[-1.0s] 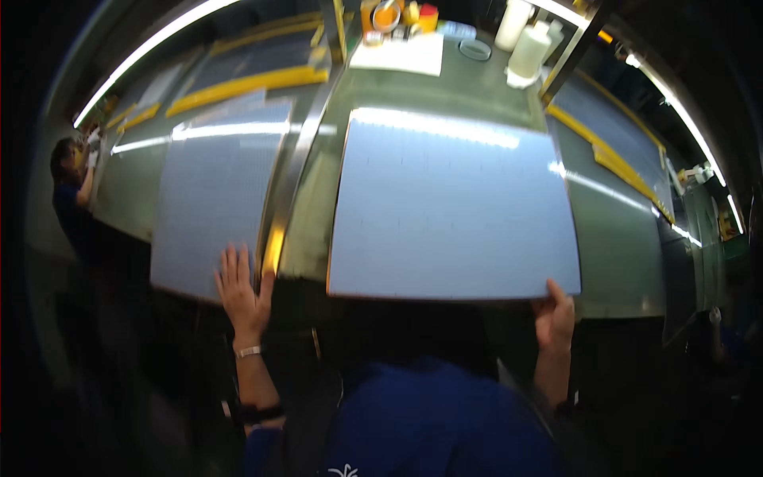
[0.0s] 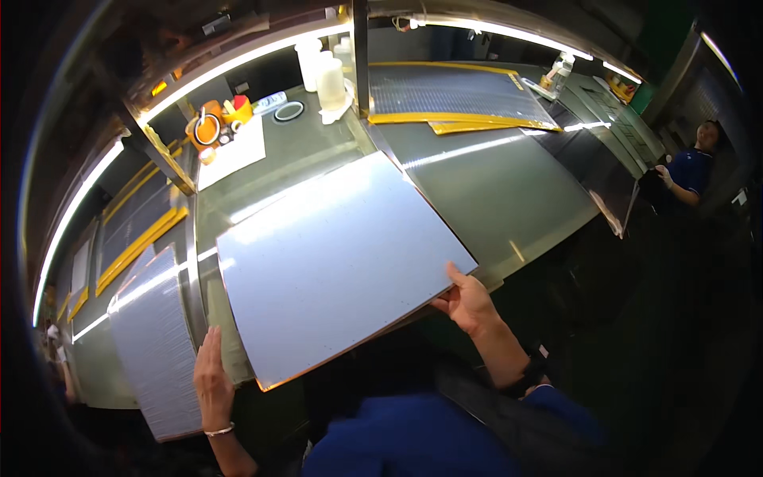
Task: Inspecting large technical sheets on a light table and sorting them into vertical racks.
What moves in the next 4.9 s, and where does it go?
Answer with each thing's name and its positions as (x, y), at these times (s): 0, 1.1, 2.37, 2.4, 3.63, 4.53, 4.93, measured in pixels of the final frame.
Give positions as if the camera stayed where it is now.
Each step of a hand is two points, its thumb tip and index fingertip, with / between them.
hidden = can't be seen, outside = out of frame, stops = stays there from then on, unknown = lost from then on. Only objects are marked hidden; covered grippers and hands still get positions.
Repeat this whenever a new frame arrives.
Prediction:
light blue copper-edged panel: (337, 262) (332, 249) (324, 248) stops
transparent circuit-pattern film: (155, 340) (155, 340) (153, 358) (152, 358) (234, 280) (324, 253) (311, 253)
left hand: (216, 359)/(213, 330) (218, 280)/(230, 289) (231, 416)/(224, 411) (227, 416)/(223, 414) (195, 387)/(195, 365) (237, 370)/(206, 323) (256, 344)/(249, 316)
right hand: (452, 262)/(437, 262) outside (207, 360)/(196, 349) (207, 363)/(196, 349) (261, 358)/(250, 353) (461, 304)/(452, 294) (437, 218)/(435, 202)

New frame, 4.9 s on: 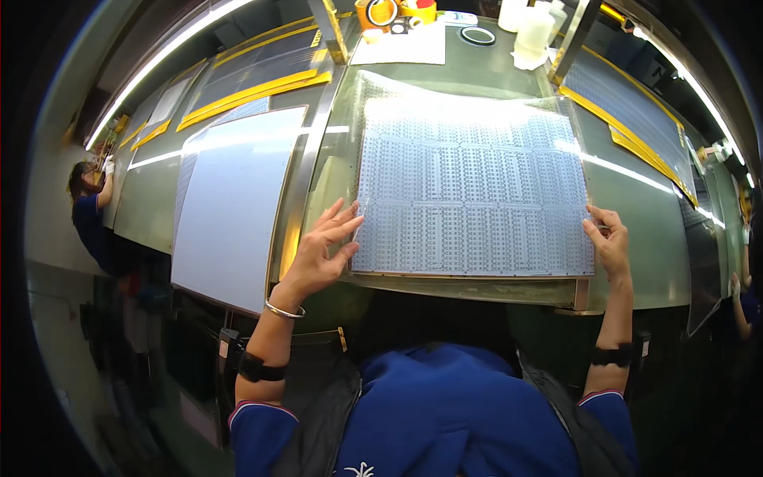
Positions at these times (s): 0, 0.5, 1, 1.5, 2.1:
transparent circuit-pattern film: (472, 186) (467, 189) (465, 188) (500, 177) (475, 186)
left hand: (354, 246)/(363, 215) (357, 264)/(369, 214) (358, 270)/(370, 212) (350, 281)/(359, 222) unknown
right hand: (587, 221)/(591, 205) (597, 220)/(607, 199) (596, 222)/(605, 200) (579, 163)/(579, 145) (562, 129)/(559, 119)

